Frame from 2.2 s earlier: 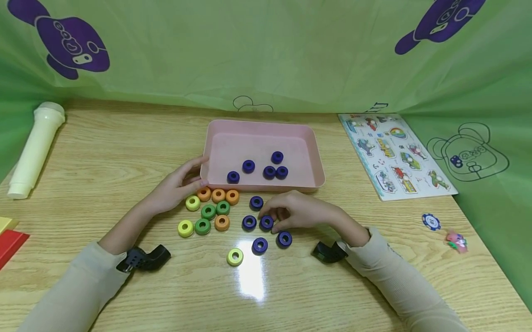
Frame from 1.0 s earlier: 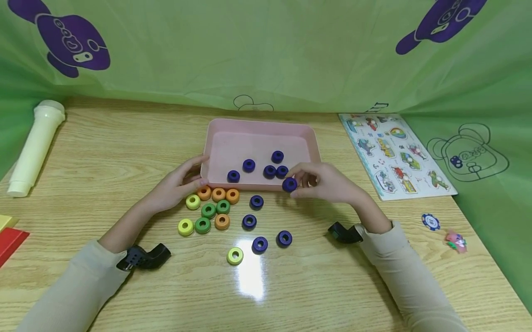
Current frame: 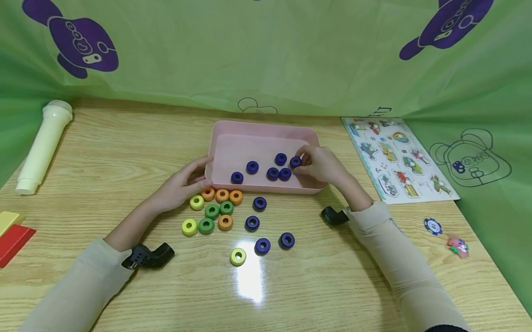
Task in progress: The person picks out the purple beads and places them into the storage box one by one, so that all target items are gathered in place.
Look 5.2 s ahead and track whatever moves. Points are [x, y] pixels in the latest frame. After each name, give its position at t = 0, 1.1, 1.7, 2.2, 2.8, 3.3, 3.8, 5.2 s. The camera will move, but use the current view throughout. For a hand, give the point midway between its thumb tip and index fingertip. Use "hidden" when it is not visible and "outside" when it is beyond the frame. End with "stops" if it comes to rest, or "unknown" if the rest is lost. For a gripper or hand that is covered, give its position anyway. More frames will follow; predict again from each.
purple ring bead: [287, 241] [287, 241] [287, 241] [287, 241] [287, 241] [287, 241] [286, 239] [270, 159]
right hand: [300, 166] [297, 168] [305, 195] [297, 234] [289, 247] [291, 248] [290, 247] [272, 162]

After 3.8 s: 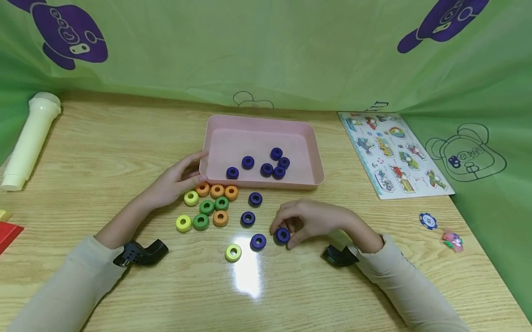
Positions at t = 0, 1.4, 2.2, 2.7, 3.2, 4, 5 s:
purple ring bead: [282, 235] [266, 155] [263, 153] stops
right hand: [286, 243] [268, 157] [265, 155] [263, 155] [263, 156] [272, 206] [263, 247]

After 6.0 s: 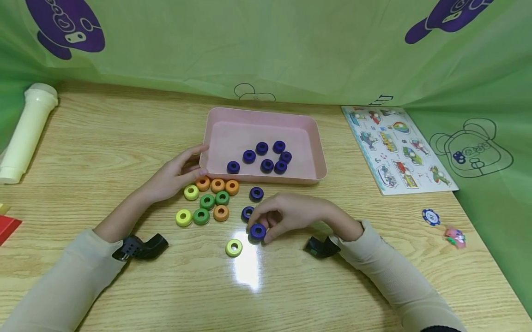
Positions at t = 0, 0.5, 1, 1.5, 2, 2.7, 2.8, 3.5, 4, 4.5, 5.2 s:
purple ring bead: [258, 231] [268, 196] [261, 163] [254, 162] [251, 166] stops
right hand: [262, 236] [274, 200] [265, 167] [258, 164] [255, 168] [253, 166] [254, 165] [270, 177] [260, 215] [254, 219] [256, 224]

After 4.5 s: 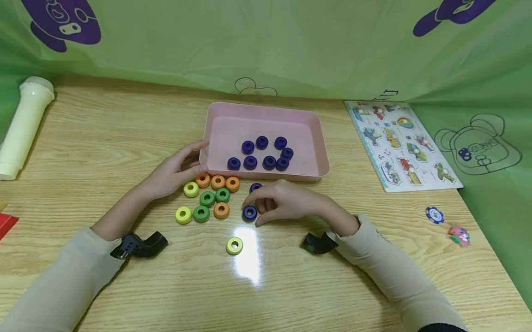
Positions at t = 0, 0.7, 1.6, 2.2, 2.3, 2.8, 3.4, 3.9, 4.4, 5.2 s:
purple ring bead: [249, 213] [252, 218] [270, 163] [270, 146] [268, 145] [261, 148] [260, 152] stops
purple ring bead: [255, 187] [255, 187] [255, 187] [255, 187] [255, 187] [255, 187] [255, 187] [255, 187] [255, 187] [253, 199]
right hand: [255, 218] [257, 223] [275, 166] [274, 149] [272, 148] [266, 150] [267, 148] [275, 159] [270, 192] [262, 203]

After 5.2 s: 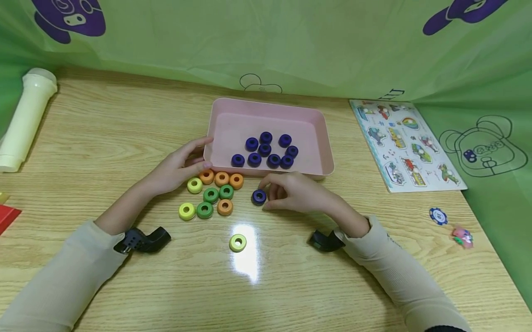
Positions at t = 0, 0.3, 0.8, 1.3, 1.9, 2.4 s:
purple ring bead: [258, 196] [258, 200] [257, 208] [248, 188] [237, 141] [233, 138]
right hand: [267, 201] [262, 203] [261, 212] [251, 193] [239, 144] [234, 140]

